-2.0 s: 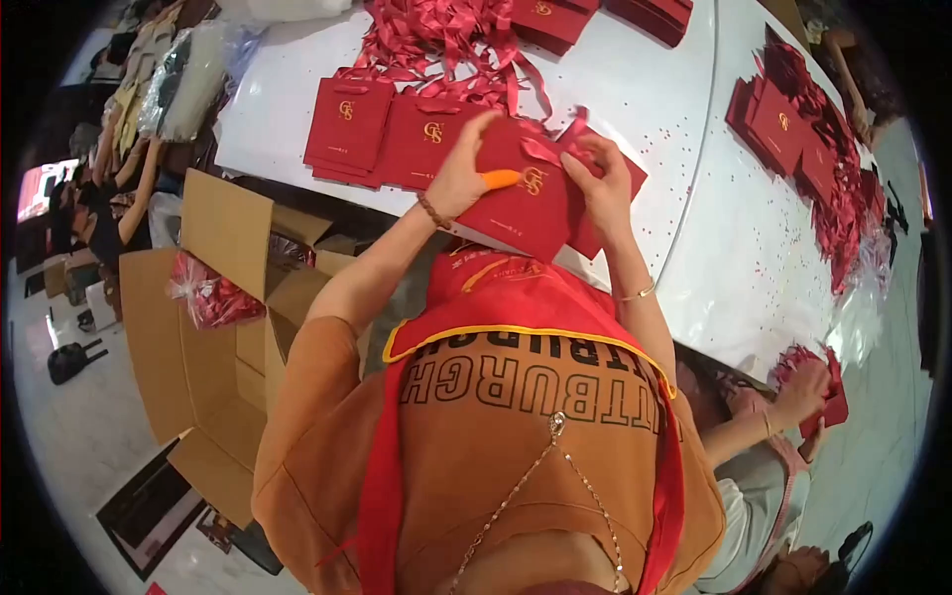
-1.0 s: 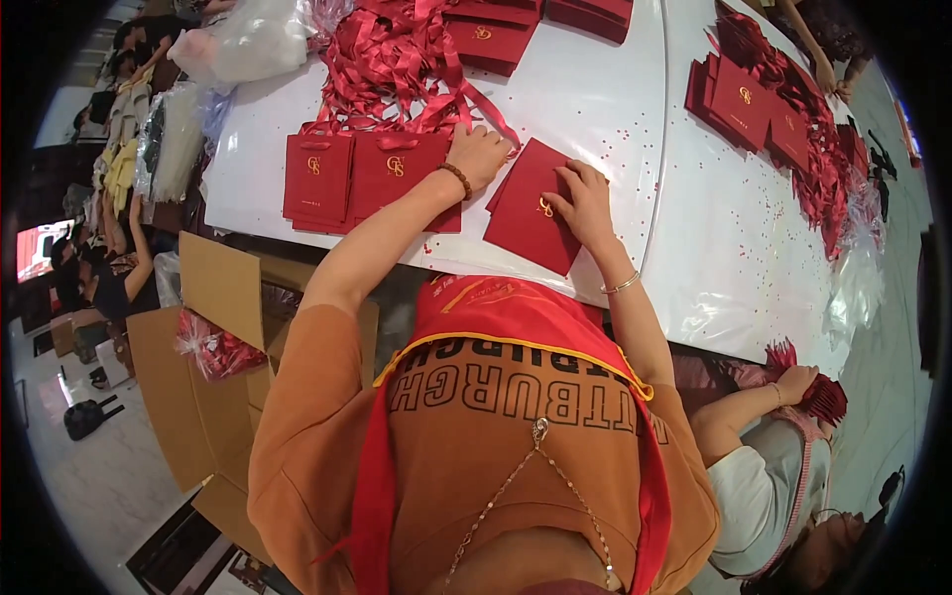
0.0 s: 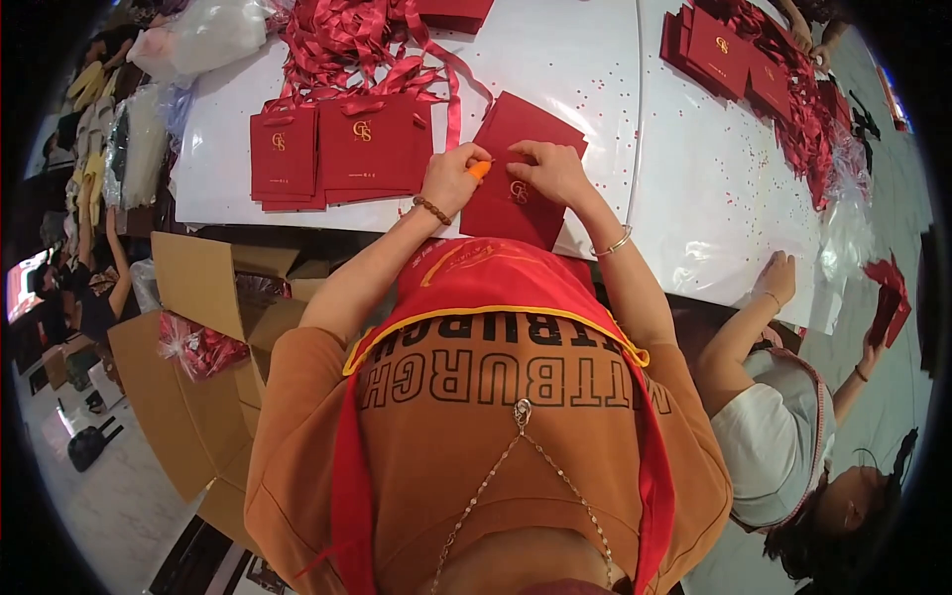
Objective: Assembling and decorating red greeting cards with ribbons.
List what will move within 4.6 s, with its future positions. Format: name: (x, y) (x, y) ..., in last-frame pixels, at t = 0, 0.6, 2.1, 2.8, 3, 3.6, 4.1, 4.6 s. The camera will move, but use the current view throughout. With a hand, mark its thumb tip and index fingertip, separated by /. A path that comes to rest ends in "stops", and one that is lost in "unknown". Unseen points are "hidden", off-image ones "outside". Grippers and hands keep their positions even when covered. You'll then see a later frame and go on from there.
red satin ribbon: (454, 122) (453, 125) (456, 123) (456, 123) (454, 124) (459, 118) (458, 100) (450, 103)
left hand: (483, 163)/(485, 160) (495, 164)/(494, 159) (500, 164)/(501, 158) (497, 167)/(503, 144) (497, 166)/(499, 143) (488, 169)/(495, 141) (487, 169)/(482, 153) (474, 167)/(477, 171)
right hand: (512, 168)/(516, 152) (511, 166)/(509, 153) (511, 170)/(511, 155) (512, 175)/(507, 158) (512, 174)/(506, 157) (500, 174)/(493, 159) (500, 178)/(502, 164) (492, 184)/(496, 172)

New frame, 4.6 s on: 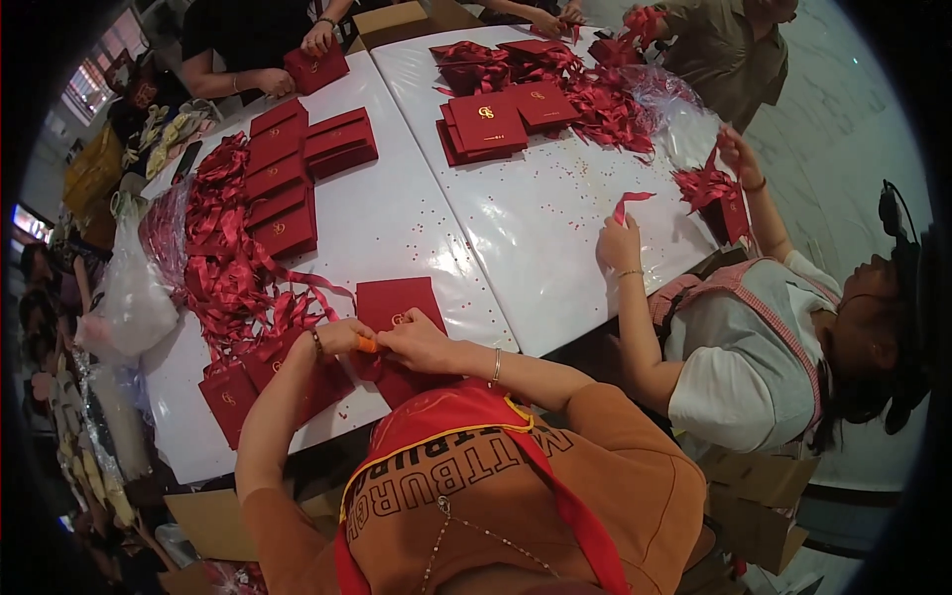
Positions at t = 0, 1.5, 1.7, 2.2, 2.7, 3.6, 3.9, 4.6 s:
red satin ribbon: (329, 314) (373, 363) (380, 356) (378, 356) (372, 311) (367, 315) stops
left hand: (373, 352)/(378, 353) (343, 320)/(341, 313) (346, 318)/(344, 312) (370, 305)/(373, 299) (394, 324)/(397, 314) (409, 329)/(407, 322) (413, 331)/(411, 324) (421, 334)/(420, 332)
right hand: (389, 357)/(386, 347) (395, 335)/(393, 318) (395, 337)/(393, 321) (402, 336)/(398, 320) (434, 330)/(432, 311) (424, 325)/(423, 312) stops

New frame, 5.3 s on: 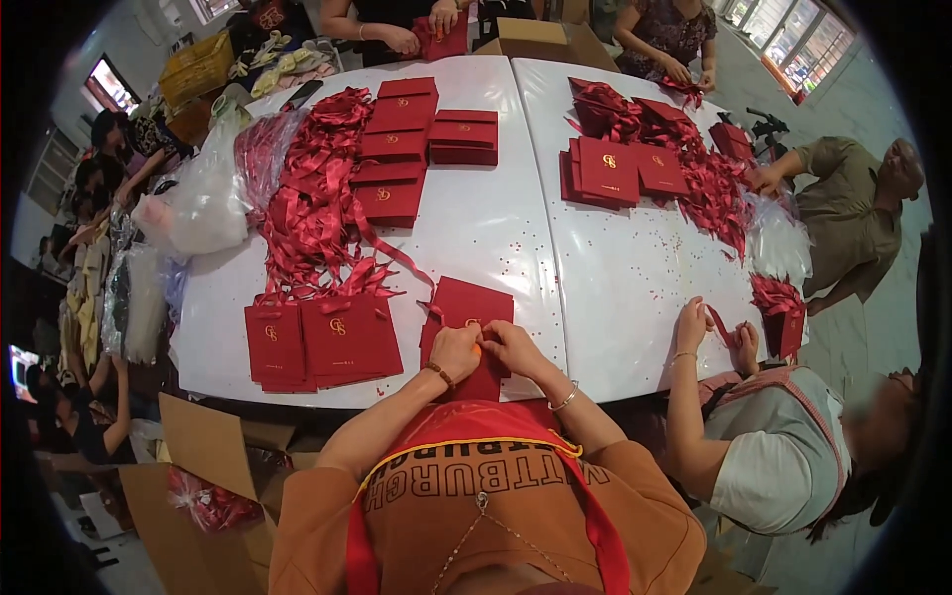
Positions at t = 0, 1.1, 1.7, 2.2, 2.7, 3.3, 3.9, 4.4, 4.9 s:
red paper gift bag with gold logo: (472, 372) (459, 373) (449, 371) (456, 367) (457, 368) (458, 369) (450, 356) (489, 347) (482, 351)
red satin ribbon: (433, 311) (440, 317) (446, 360) (449, 359) (447, 360) (442, 364) (476, 297) (486, 308) (486, 308)
red satin ribbon: hidden hidden hidden hidden hidden hidden hidden (399, 253) (398, 279)
left hand: (475, 342)/(476, 339) (471, 347)/(465, 333) (462, 336)/(458, 341) (453, 292)/(435, 303) (445, 303)/(444, 307) (476, 327)/(473, 327) (458, 292)/(473, 291) (444, 286)/(447, 273) (428, 304)/(428, 300)

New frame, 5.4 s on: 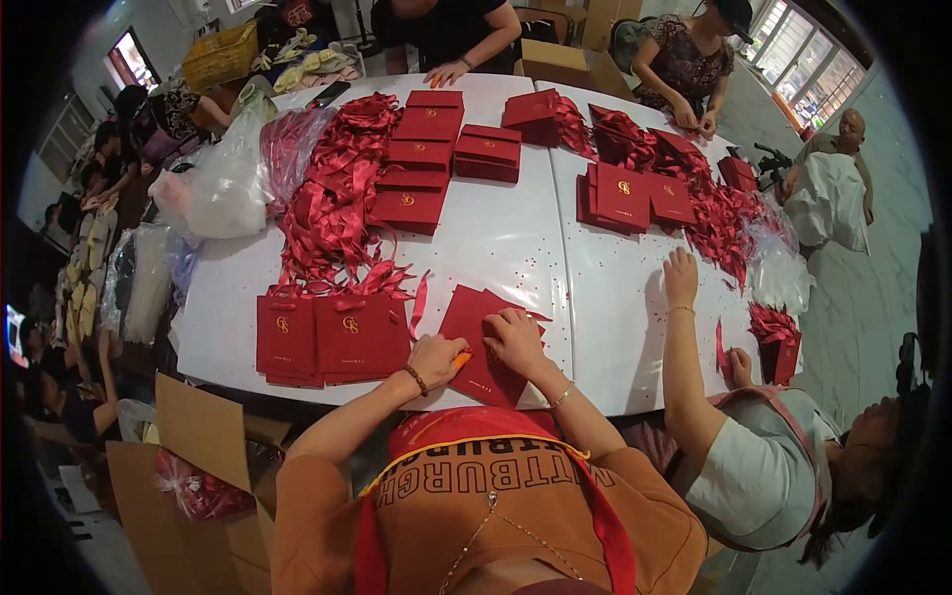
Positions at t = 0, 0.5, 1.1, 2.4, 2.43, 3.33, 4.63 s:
red paper gift bag with gold logo: (489, 364) (483, 370) (484, 373) (484, 375) (484, 375) (471, 385) (482, 371)
red satin ribbon: (419, 303) (423, 318) (423, 323) (421, 321) (422, 321) (430, 303) (448, 355)
left hand: (467, 357)/(463, 350) (472, 341)/(479, 328) (462, 351)/(461, 345) (466, 338)/(465, 335) (466, 338)/(465, 335) (448, 337)/(439, 333) (432, 380)/(442, 328)
right hand: (488, 339)/(489, 319) (478, 341)/(482, 327) (474, 348)/(476, 333) (477, 344)/(472, 329) (477, 344)/(472, 329) (463, 361)/(462, 347) (480, 345)/(480, 330)

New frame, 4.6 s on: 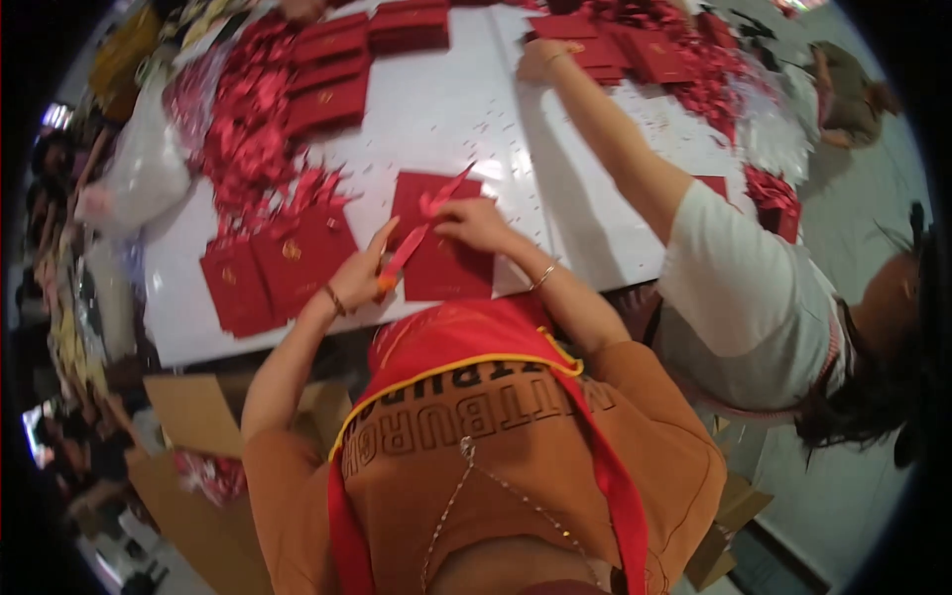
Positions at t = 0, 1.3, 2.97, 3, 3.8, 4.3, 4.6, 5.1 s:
red satin ribbon: (406, 250) (462, 200) (387, 250) (387, 250) (388, 245) (387, 249) (388, 255) (391, 244)
left hand: (393, 283)/(393, 222) (422, 217)/(420, 214) (444, 232)/(441, 223) (444, 232)/(442, 225) (441, 237)/(444, 225) (438, 225)/(437, 222) (442, 234)/(441, 228) (442, 221)/(442, 218)
right hand: (440, 230)/(437, 214) (477, 202)/(472, 192) (461, 232)/(457, 218) (461, 232)/(457, 218) (449, 229)/(447, 219) (456, 228)/(453, 214) stops

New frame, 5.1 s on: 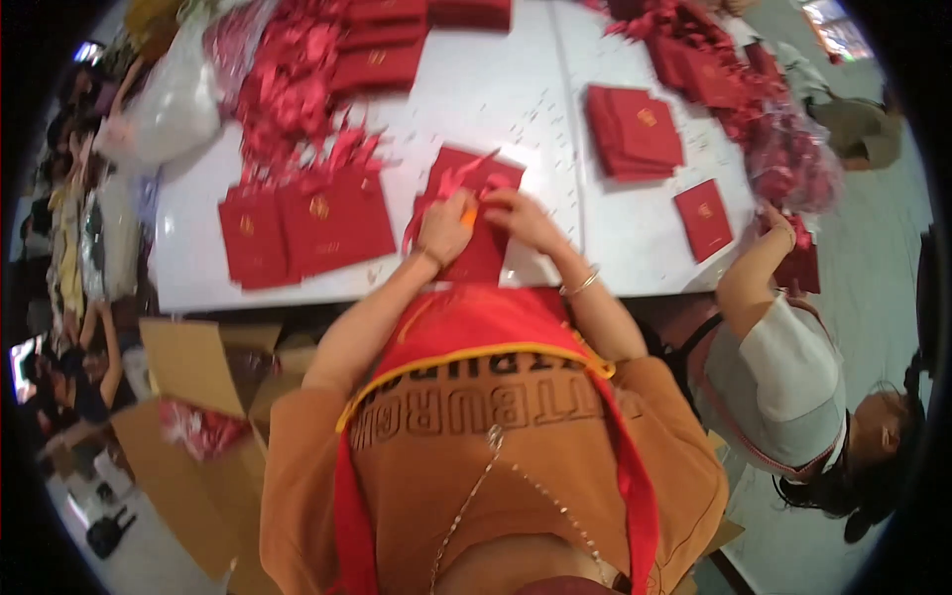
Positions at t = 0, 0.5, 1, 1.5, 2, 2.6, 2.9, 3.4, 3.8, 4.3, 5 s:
red paper gift bag with gold logo: (467, 245) (459, 260) (460, 257) (458, 259) (450, 257) (452, 257) (451, 259) (442, 258) (440, 256) (441, 257) (437, 250)
red satin ribbon: (457, 177) (457, 177) (457, 177) (457, 177) (457, 177) (457, 177) (457, 177) (457, 177) (457, 177) (457, 177) (424, 185)
red satin ribbon: (414, 228) (408, 235) (402, 242) (407, 246) (408, 245) (409, 243) (454, 219) (427, 274) (412, 253) (416, 251) (445, 177)
left hand: (467, 210)/(468, 208) (456, 223)/(454, 219) (454, 226)/(453, 219) (454, 230)/(452, 219) (458, 229)/(457, 208) (460, 224)/(460, 211) (456, 215)/(449, 210) (458, 218)/(452, 222) (422, 166)/(420, 176) (428, 190)/(435, 177) (432, 142)/(434, 147)
right hand: (482, 219)/(479, 207) (463, 226)/(465, 213) (459, 225)/(454, 212) (464, 227)/(463, 215) (471, 225)/(467, 212) (472, 229)/(472, 212) (473, 232)/(470, 216) (468, 233)/(465, 218) (472, 236)/(471, 220) (474, 234)/(473, 219) (465, 249)/(462, 213)

